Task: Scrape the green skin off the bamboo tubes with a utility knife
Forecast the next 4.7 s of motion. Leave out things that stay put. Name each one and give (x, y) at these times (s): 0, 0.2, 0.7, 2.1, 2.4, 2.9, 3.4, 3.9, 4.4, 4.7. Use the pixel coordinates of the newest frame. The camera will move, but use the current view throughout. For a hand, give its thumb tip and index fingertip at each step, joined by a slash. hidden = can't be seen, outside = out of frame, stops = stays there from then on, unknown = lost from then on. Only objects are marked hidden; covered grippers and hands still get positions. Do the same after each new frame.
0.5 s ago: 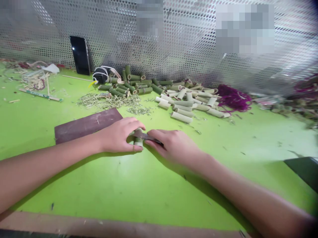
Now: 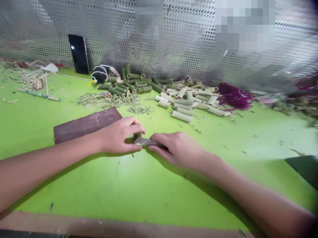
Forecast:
utility knife: (152, 143) (152, 135) (150, 141) (152, 139) (154, 140) (150, 140) (149, 141) (150, 142) (155, 143) (153, 142)
left hand: (142, 148)/(143, 136) (143, 148)/(144, 129) (141, 147)/(139, 141) (143, 150)/(146, 137) (142, 151)/(146, 134) (141, 150)/(141, 140) (140, 149)/(142, 140) (140, 148)/(146, 136) (139, 148)/(145, 129) (138, 147)/(145, 129)
right hand: (150, 144)/(153, 147) (150, 137)/(152, 139) (148, 144)/(150, 147) (150, 141)/(149, 142) (151, 142)/(152, 145) (147, 143)/(149, 145) (147, 144)/(149, 146) (149, 145)/(150, 147) (149, 145)/(152, 149) (148, 146)/(152, 149)

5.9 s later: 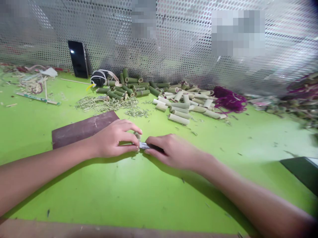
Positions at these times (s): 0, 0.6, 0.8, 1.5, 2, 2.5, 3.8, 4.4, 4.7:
utility knife: (150, 147) (149, 146) (148, 146) (150, 143) (148, 143) (147, 144) (147, 138) (152, 141) (146, 140)
left hand: (139, 149)/(138, 148) (129, 119)/(124, 128) (133, 137)/(134, 133) (137, 149)/(138, 151) (133, 136)/(132, 126) (138, 153)/(138, 131) (144, 153)/(140, 136) (141, 153)/(143, 132) (141, 153)/(138, 138)
right hand: (145, 149)/(149, 153) (144, 149)/(150, 153) (144, 148)/(150, 153) (144, 145)/(150, 150) (144, 145)/(150, 151) (144, 147)/(151, 152) (144, 140)/(149, 145) (148, 142)/(152, 148) (144, 142)/(147, 146)

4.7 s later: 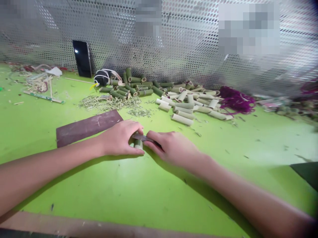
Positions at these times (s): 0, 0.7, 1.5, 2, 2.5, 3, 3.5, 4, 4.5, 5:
utility knife: (149, 139) (147, 141) (151, 145) (148, 144) (152, 146) (153, 148) (153, 147) (152, 147) (151, 142) (147, 138)
left hand: (143, 152)/(141, 137) (141, 152)/(143, 134) (141, 152)/(145, 131) (140, 152)/(146, 130) (141, 152)/(145, 131) (140, 150)/(140, 143) (140, 139)/(139, 145) (132, 121)/(128, 128) (141, 156)/(140, 132) (144, 155)/(144, 134)
right hand: (146, 142)/(149, 146) (144, 144)/(149, 148) (146, 147)/(152, 152) (145, 147)/(152, 153) (147, 148)/(155, 155) (147, 149)/(156, 155) (147, 149)/(156, 156) (147, 148)/(154, 154) (148, 144)/(154, 149) (145, 141)/(150, 145)

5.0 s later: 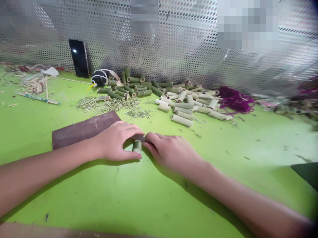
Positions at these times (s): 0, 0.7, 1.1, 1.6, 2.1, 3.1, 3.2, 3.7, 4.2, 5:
utility knife: (146, 140) (148, 142) (152, 147) (155, 148) (147, 148) (151, 137) (150, 138) (147, 142) (150, 147) (152, 149)
left hand: (144, 158)/(143, 136) (144, 158)/(141, 140) (143, 158)/(143, 138) (144, 158)/(147, 136) (142, 157)/(146, 136) (141, 159)/(150, 129) (141, 159)/(150, 129) (141, 158)/(142, 138) (141, 160)/(139, 143) (143, 159)/(140, 143)
right hand: (144, 143)/(150, 146) (146, 145)/(151, 150) (150, 150)/(155, 154) (149, 149)/(154, 154) (146, 152)/(152, 157) (148, 140)/(151, 143) (148, 141)/(150, 143) (146, 145)/(148, 148) (147, 151)/(151, 153) (148, 152)/(155, 157)

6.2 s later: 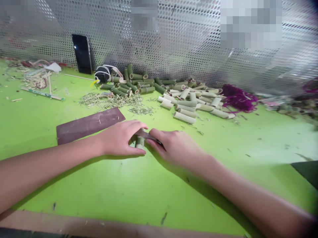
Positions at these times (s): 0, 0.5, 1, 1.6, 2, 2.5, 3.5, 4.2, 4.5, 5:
utility knife: (150, 137) (152, 141) (149, 140) (154, 145) (154, 141) (151, 136) (151, 140) (154, 145) (152, 136) (151, 137)
left hand: (146, 152)/(147, 131) (145, 152)/(144, 139) (146, 152)/(143, 137) (143, 150)/(140, 143) (143, 149)/(145, 129) (146, 152)/(145, 134) (146, 152)/(145, 138) (146, 152)/(148, 135) (149, 154)/(151, 129) (149, 154)/(149, 131)
right hand: (148, 139)/(152, 143) (148, 144)/(153, 148) (146, 143)/(150, 146) (149, 148)/(154, 151) (151, 143)/(155, 146) (148, 138)/(151, 141) (149, 143)/(152, 147) (151, 147)/(155, 150) (150, 139)/(153, 141) (149, 140)/(151, 141)

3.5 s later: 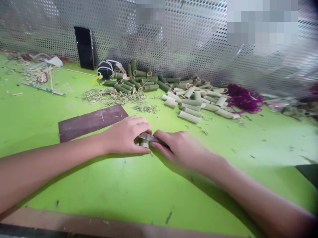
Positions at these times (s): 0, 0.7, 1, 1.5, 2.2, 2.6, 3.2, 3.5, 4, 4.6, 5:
left hand: (150, 152)/(149, 137) (149, 151)/(152, 134) (152, 154)/(155, 128) (153, 153)/(153, 130) (152, 153)/(151, 138) (150, 152)/(149, 137) (147, 151)/(147, 141) (148, 152)/(149, 138) (148, 150)/(147, 143) (149, 152)/(153, 130) (148, 153)/(155, 131)

